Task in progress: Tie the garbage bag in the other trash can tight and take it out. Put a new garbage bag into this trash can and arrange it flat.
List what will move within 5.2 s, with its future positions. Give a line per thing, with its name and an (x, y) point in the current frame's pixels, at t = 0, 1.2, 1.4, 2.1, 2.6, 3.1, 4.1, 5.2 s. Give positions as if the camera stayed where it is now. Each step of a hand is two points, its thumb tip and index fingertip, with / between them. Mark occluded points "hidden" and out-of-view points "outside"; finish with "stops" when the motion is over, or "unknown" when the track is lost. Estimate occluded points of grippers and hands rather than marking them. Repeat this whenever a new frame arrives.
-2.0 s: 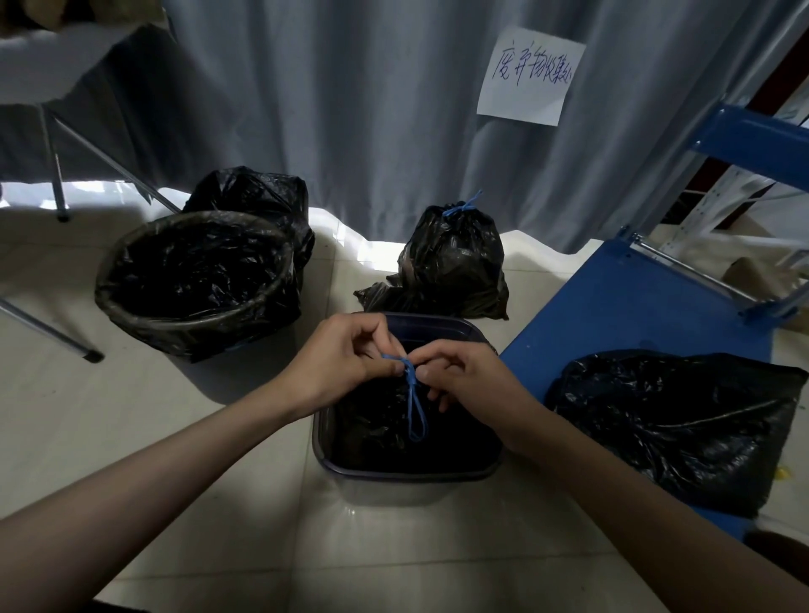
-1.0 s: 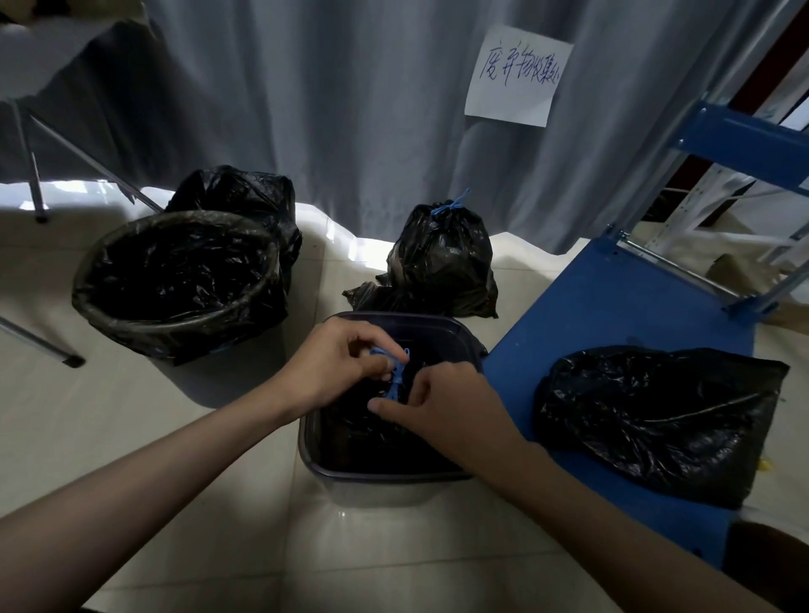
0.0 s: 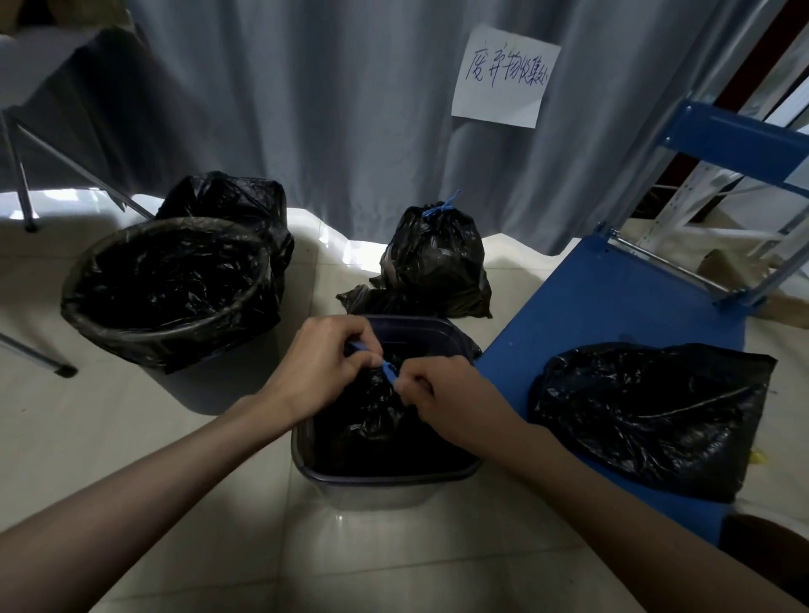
filled black garbage bag with blue drawstring: (377, 420) (402, 343) (425, 276) (532, 238) (482, 270) (497, 282) stops
new empty black garbage bag: (652, 415) (652, 415) (652, 415) (652, 415) (652, 415) (652, 415) (699, 402) (402, 375)
left hand: (378, 357)/(377, 356) (400, 219)/(400, 226) (469, 135)/(465, 136) (547, 139)/(549, 134) (479, 225)/(481, 212) (493, 224)/(493, 214) (573, 362)/(570, 356) (321, 359)/(354, 359)
right hand: (395, 374)/(411, 401) (439, 304)/(445, 249) (479, 229)/(467, 218) (613, 162)/(596, 158) (527, 243)/(527, 219) (581, 274)/(567, 251) (642, 334)/(653, 359) (462, 329)/(454, 325)

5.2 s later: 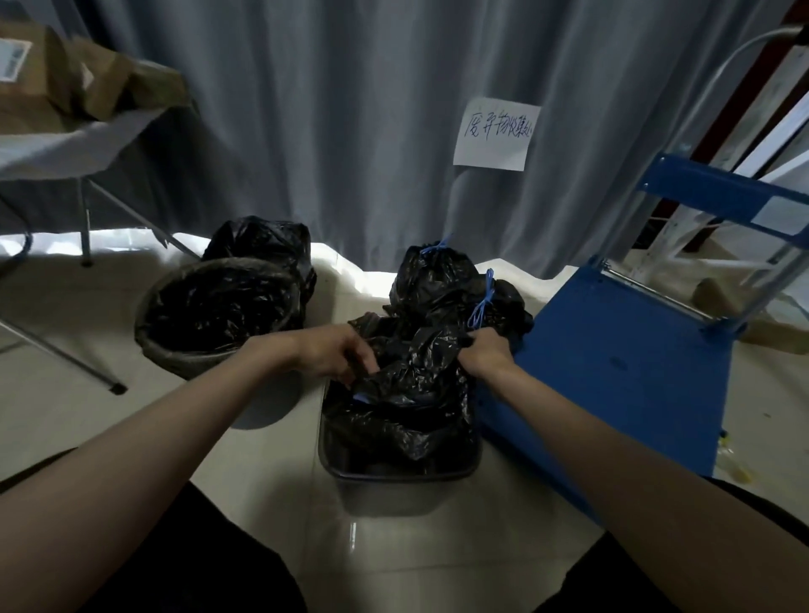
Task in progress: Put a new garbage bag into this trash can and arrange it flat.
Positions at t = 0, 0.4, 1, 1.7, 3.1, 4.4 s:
new empty black garbage bag: (411, 389) (420, 404) (421, 404) (428, 384) (407, 405) (427, 402)
left hand: (345, 377)/(372, 377) (364, 383)/(392, 376) (396, 339)/(387, 339) (388, 324)/(396, 320) (449, 428)/(431, 416) (456, 489)/(448, 442)
right hand: (461, 352)/(455, 349) (451, 365)/(429, 335) (388, 351)/(410, 359) (473, 323)/(473, 321) (481, 409)/(465, 403) (486, 427)/(487, 429)

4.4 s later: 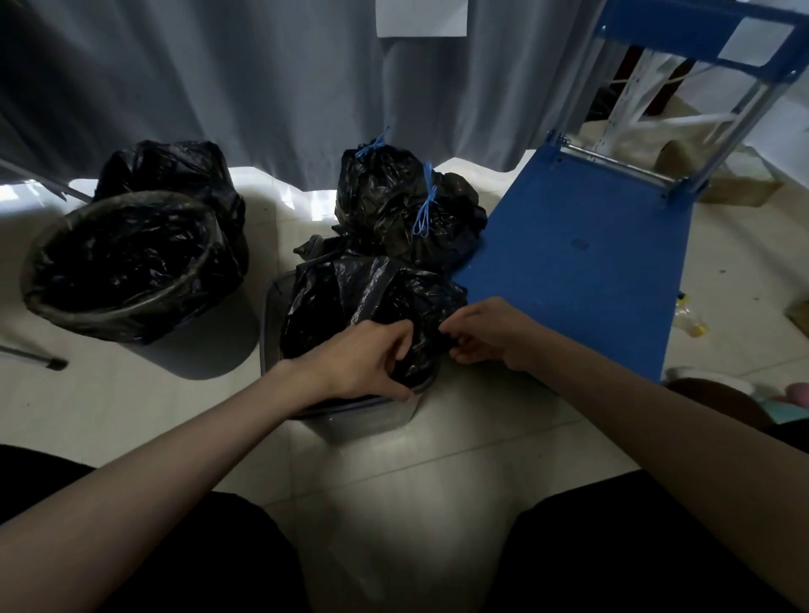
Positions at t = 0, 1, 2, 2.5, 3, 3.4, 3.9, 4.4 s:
new empty black garbage bag: (370, 316) (360, 337) (346, 326) (344, 338) (345, 345) (345, 341) (341, 339) (347, 354)
left hand: (414, 396)/(399, 352) (318, 384)/(320, 380) (268, 393)/(271, 379) (262, 421)/(271, 393) (297, 312)/(277, 298) (301, 291)/(285, 288) (249, 277)/(269, 268) (262, 288)/(260, 302)
right hand: (441, 330)/(442, 332) (425, 325)/(437, 323) (331, 402)/(329, 412) (333, 414)/(319, 428) (359, 275)/(349, 275) (362, 278)/(348, 260) (349, 280)/(336, 249) (365, 286)/(360, 272)

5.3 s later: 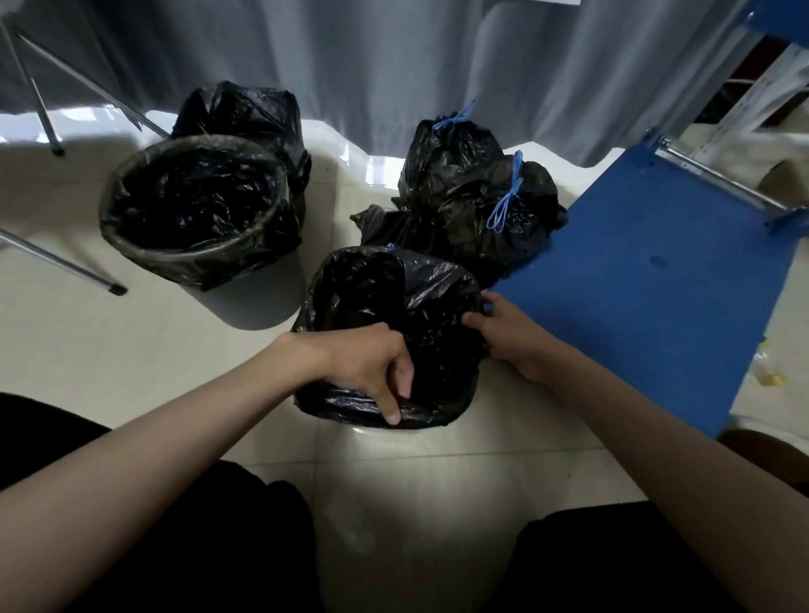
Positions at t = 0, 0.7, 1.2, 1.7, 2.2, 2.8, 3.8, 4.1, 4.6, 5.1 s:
new empty black garbage bag: (394, 331) (383, 326) (377, 331) (382, 325) (385, 323) (391, 324) (391, 322) (392, 330) (391, 324) (389, 333)
left hand: (402, 423)/(407, 399) (408, 404)/(413, 383) (399, 416)/(414, 374) (410, 397)/(422, 378) (409, 390)/(417, 376) (351, 392)/(352, 377) (287, 382)/(298, 385) (345, 299)/(354, 280) (352, 294)/(366, 252) (351, 268)/(338, 261)
right hand: (460, 313)/(466, 300) (477, 355)/(467, 355) (450, 405)/(447, 405) (463, 405)/(466, 396) (448, 410)/(438, 401) (463, 330)/(478, 323) (443, 391)/(442, 387) (408, 326)/(412, 315) (450, 266)/(449, 254) (432, 281)/(437, 292)

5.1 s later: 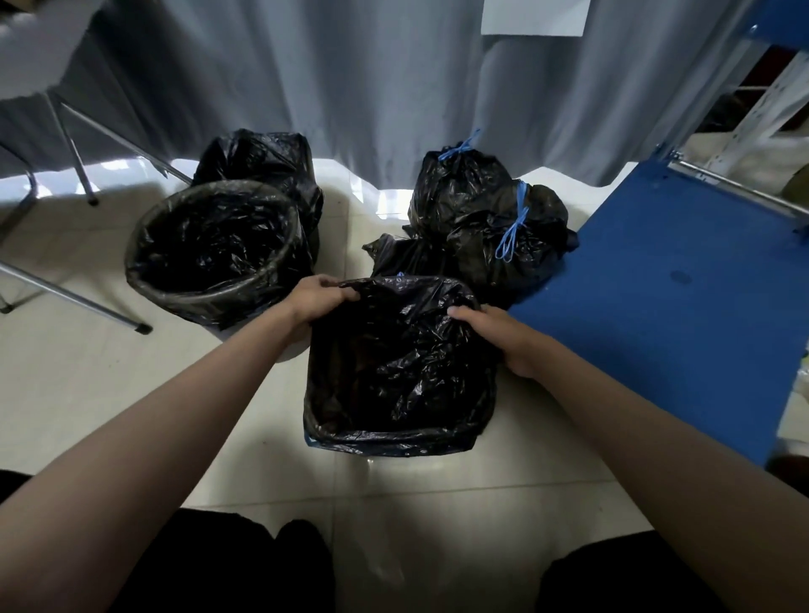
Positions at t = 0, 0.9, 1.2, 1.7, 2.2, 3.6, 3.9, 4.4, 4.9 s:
new empty black garbage bag: (402, 364) (373, 383) (377, 389) (381, 382) (396, 367) (410, 353) (410, 355) (427, 357) (412, 367)
square gray plastic trash can: (402, 369) (373, 386) (376, 391) (379, 384) (397, 375) (408, 381) (407, 381) (425, 377) (413, 378)
left hand: (362, 301)/(350, 294) (329, 305)/(336, 292) (350, 285)/(358, 285) (340, 287)/(349, 282) (325, 305)/(320, 292) (376, 449)/(369, 451) (351, 431)/(363, 444) (330, 377)/(347, 393) (310, 379)/(311, 387)
right hand: (443, 310)/(450, 320) (482, 348)/(468, 349) (468, 351)/(455, 355) (483, 362)/(482, 369) (511, 406)/(510, 400) (387, 447)/(390, 443) (387, 449)/(390, 447) (451, 455)/(449, 444) (472, 449)/(466, 437)

